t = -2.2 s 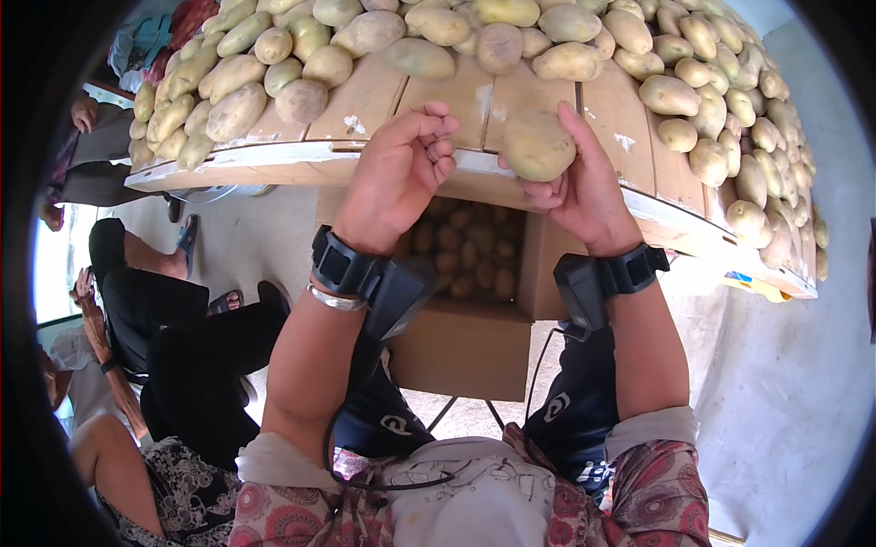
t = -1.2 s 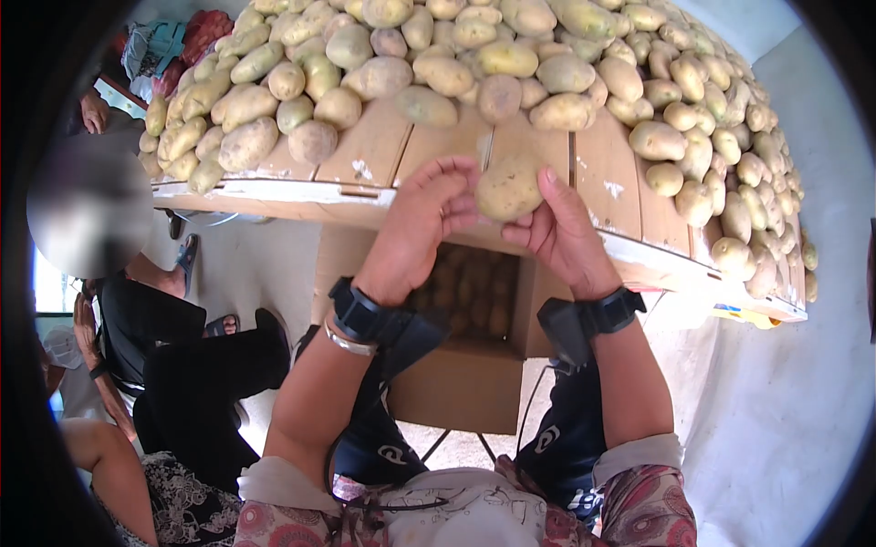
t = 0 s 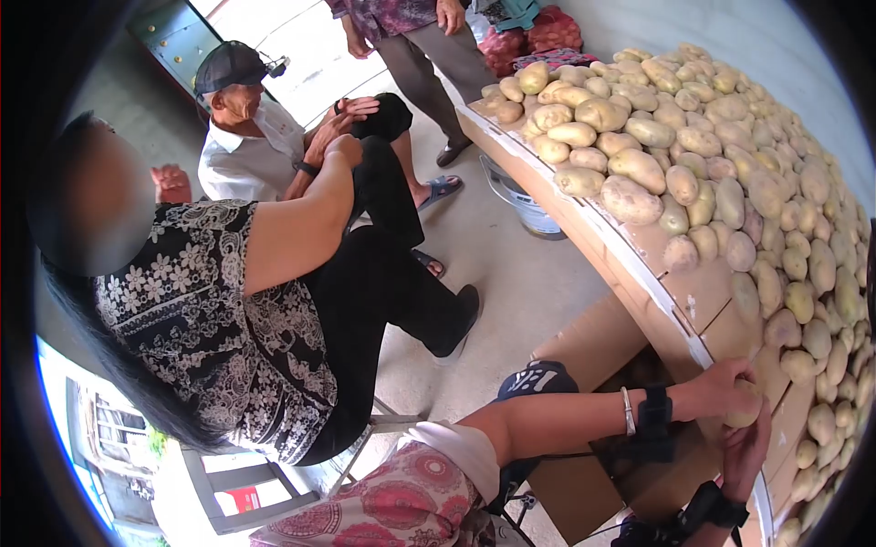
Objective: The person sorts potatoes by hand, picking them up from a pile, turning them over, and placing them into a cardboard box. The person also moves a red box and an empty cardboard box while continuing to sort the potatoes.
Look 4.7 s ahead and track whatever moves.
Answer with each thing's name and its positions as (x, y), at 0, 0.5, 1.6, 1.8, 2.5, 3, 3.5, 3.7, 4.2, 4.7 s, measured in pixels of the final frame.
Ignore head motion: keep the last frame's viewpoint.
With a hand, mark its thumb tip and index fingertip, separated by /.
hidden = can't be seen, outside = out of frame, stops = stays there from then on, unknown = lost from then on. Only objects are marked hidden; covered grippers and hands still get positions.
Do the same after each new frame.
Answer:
round dusty brown potato: (680, 254) (680, 254) (680, 254) (680, 254) (680, 254) (680, 254) (680, 252) (697, 284) (725, 306) (746, 313)
pale greyish potato: (740, 252) (740, 252) (740, 252) (740, 252) (740, 252) (736, 245) (761, 274) (762, 309) (767, 333) (767, 333)
left hand: (754, 403)/(750, 387) (747, 408)/(747, 388) (743, 390)/(747, 387) (746, 380)/(750, 375) (742, 356)/(726, 349) (709, 304)/(698, 296) (682, 265)/(682, 234) (689, 293)/(703, 262) (716, 324)/(732, 286) (733, 329)/(743, 274)
right hand: (769, 405)/(758, 387) (764, 400)/(754, 382) (751, 397)/(746, 379) (754, 400)/(751, 384) (763, 367)/(769, 347) (734, 248)/(751, 233) (755, 270)/(762, 270) (756, 316)/(768, 313) (763, 400)/(783, 378) (760, 413)/(762, 399)

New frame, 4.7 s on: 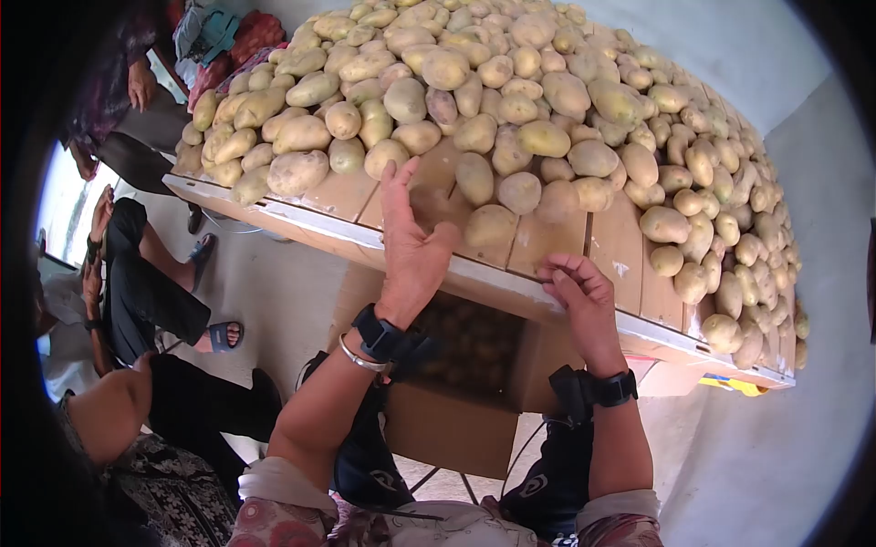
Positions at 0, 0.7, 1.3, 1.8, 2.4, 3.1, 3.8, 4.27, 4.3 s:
round dusty brown potato: (434, 208) (434, 208) (434, 208) (434, 208) (434, 208) (544, 288) (539, 279) (550, 283) (552, 286)
oblong yellow potato with dark spots: (490, 227) (496, 234) (391, 186) (413, 189) (455, 206) (466, 227) (469, 227) (457, 229) (456, 231)
left hand: (451, 224)/(426, 165) (495, 251)/(497, 201) (381, 181)/(387, 162) (430, 190)/(429, 175) (488, 219)/(476, 189) (481, 235)/(499, 208) (443, 206)/(483, 200) (435, 208)/(475, 212) (434, 208)/(474, 214)
right hand: (558, 273)/(551, 259) (559, 275)/(550, 263) (538, 256)/(527, 243) (542, 257)/(528, 243) (556, 246)/(530, 233) (572, 245)/(546, 246) (576, 247)/(542, 238) (580, 244)/(541, 243) (579, 244)/(543, 246)

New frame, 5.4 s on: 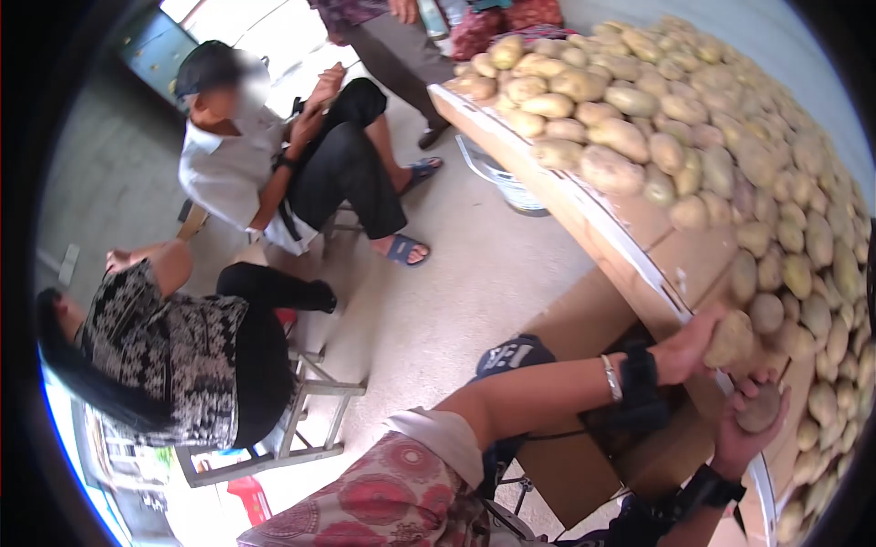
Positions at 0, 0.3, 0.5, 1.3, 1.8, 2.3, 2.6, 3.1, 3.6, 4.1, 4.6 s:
round dusty brown potato: (757, 406) (748, 393) (749, 388) (760, 384) (747, 366) (761, 390) (757, 365) (759, 382) (757, 392) stops
oblong yellow potato with dark spots: (730, 339) (728, 324) (728, 324) (729, 331) (731, 322) (726, 335) (722, 325) (726, 331) (729, 336) (728, 334) (727, 326)
left hand: (726, 302)/(741, 334) (749, 329)/(737, 316) (744, 338)/(733, 315) (745, 321)/(743, 322) (745, 321)/(739, 318) (740, 321)/(747, 337) (723, 295)/(736, 310) (730, 298)/(746, 326) (729, 306)/(743, 325) (742, 324)/(743, 324) (732, 290)/(743, 324)
right hand: (786, 388)/(774, 374) (781, 380)/(766, 360) (782, 380)/(764, 354) (780, 384)/(759, 353) (762, 388)/(765, 341) (786, 386)/(767, 351) (783, 373)/(765, 340) (780, 385)/(773, 349) (786, 385)/(771, 359) stops

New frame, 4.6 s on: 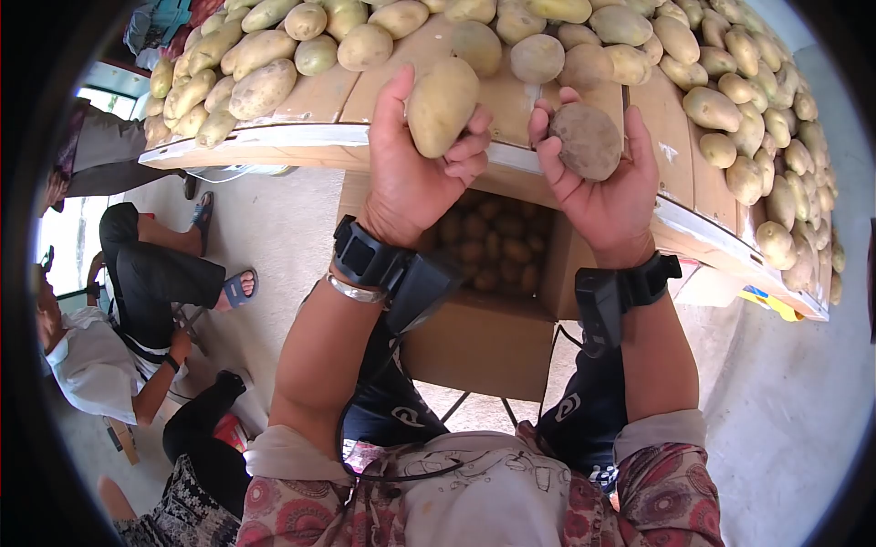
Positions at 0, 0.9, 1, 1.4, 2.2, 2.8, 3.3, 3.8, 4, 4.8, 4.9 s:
round dusty brown potato: (586, 141) (590, 140) (595, 140) (588, 130) (581, 149) (508, 259) hidden hidden hidden hidden hidden
oblong yellow potato with dark spots: (442, 107) (486, 116) (484, 115) (495, 117) (484, 133) (464, 144) (469, 107) (506, 134) (515, 147) hidden hidden
left hand: (406, 66)/(467, 85) (452, 86)/(510, 91) (451, 89)/(510, 93) (482, 80)/(518, 94) (462, 88)/(510, 110) (449, 90)/(496, 109) (423, 79)/(486, 72) (443, 81)/(513, 77) (435, 82)/(521, 83) (411, 192)/(425, 208) (391, 211)/(400, 207)
right hand: (634, 109)/(569, 93) (645, 117)/(577, 92) (652, 119)/(584, 91) (644, 115)/(585, 85) (644, 104)/(576, 98) (665, 112)/(605, 112) (687, 118)/(634, 98) (700, 124)/(652, 99) (708, 127)/(661, 98) (718, 128)/(672, 102) (726, 132)/(680, 108)

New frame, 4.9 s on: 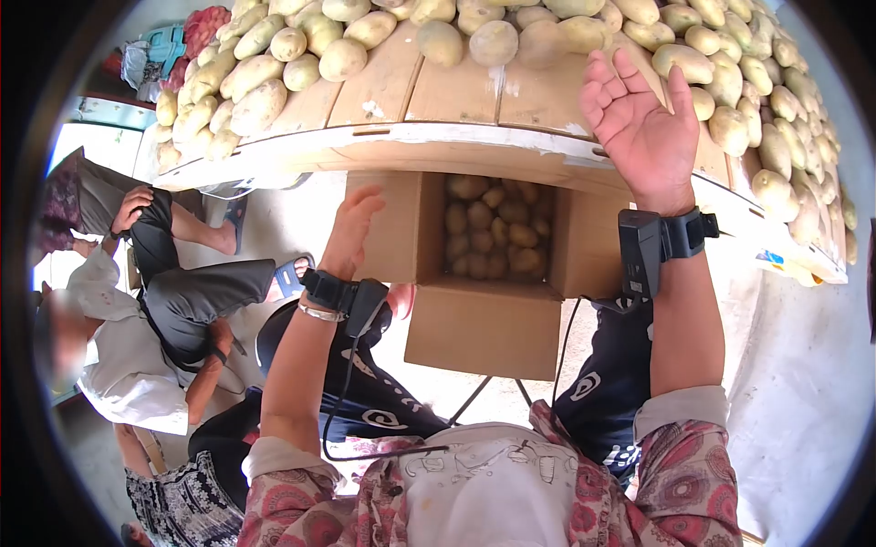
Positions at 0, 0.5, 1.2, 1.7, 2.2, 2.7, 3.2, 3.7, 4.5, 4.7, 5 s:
open cardboard box of potatoes: (491, 252) (497, 252) (499, 256) (496, 250) (507, 249) (497, 246) (505, 232) (498, 253) (500, 235) (496, 244) (498, 261)
left hand: (381, 200)/(389, 196) (419, 259)/(421, 245) (555, 275)/(573, 256) (568, 267)/(569, 266) (588, 271)/(585, 267) (490, 343)/(484, 338) (511, 318)/(495, 306) (522, 344)/(511, 328) (497, 296)/(495, 295) (499, 314)/(498, 314) (502, 333)/(501, 331)
right hand: (679, 72)/(621, 55) (811, 150)/(780, 109) (745, 103)/(697, 66) (759, 119)/(724, 84) (720, 84)/(675, 47) (699, 84)/(644, 53) (724, 93)/(668, 60) (749, 108)/(703, 64) (728, 155)/(679, 125) (732, 156)/(683, 126) (702, 153)/(648, 126)

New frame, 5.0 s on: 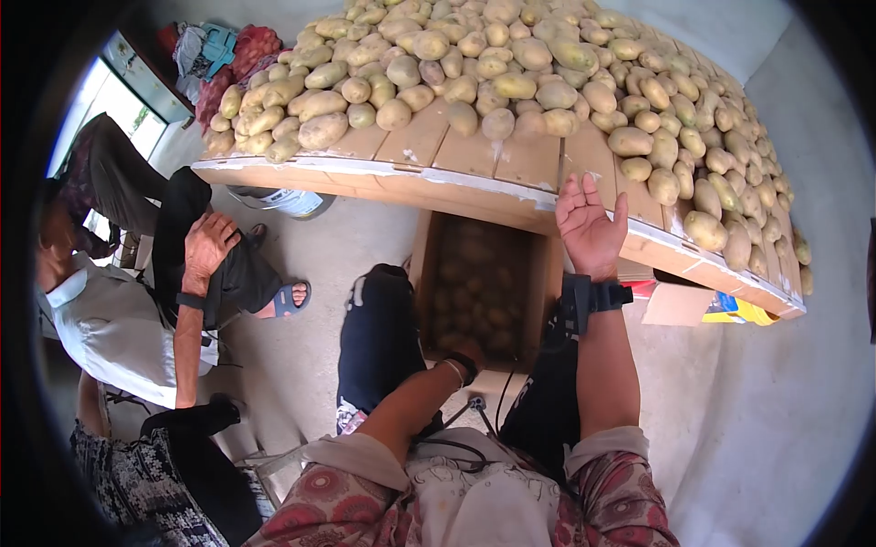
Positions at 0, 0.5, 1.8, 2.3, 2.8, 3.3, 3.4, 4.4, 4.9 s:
left hand: (478, 359)/(477, 359) (485, 267)/(494, 251) (503, 432)/(505, 422) (522, 423)/(521, 418) (502, 446)/(502, 439) (491, 431)/(493, 430) (483, 421)/(485, 419) (483, 407)/(492, 404) (434, 258)/(428, 248)
right hand: (626, 194)/(588, 177) (646, 201)/(608, 175) (704, 249)/(688, 235) (719, 267)/(685, 269) (709, 307)/(668, 296) (613, 198)/(557, 210) (614, 183)/(556, 197) (635, 236)/(621, 232) (628, 178)/(617, 174)

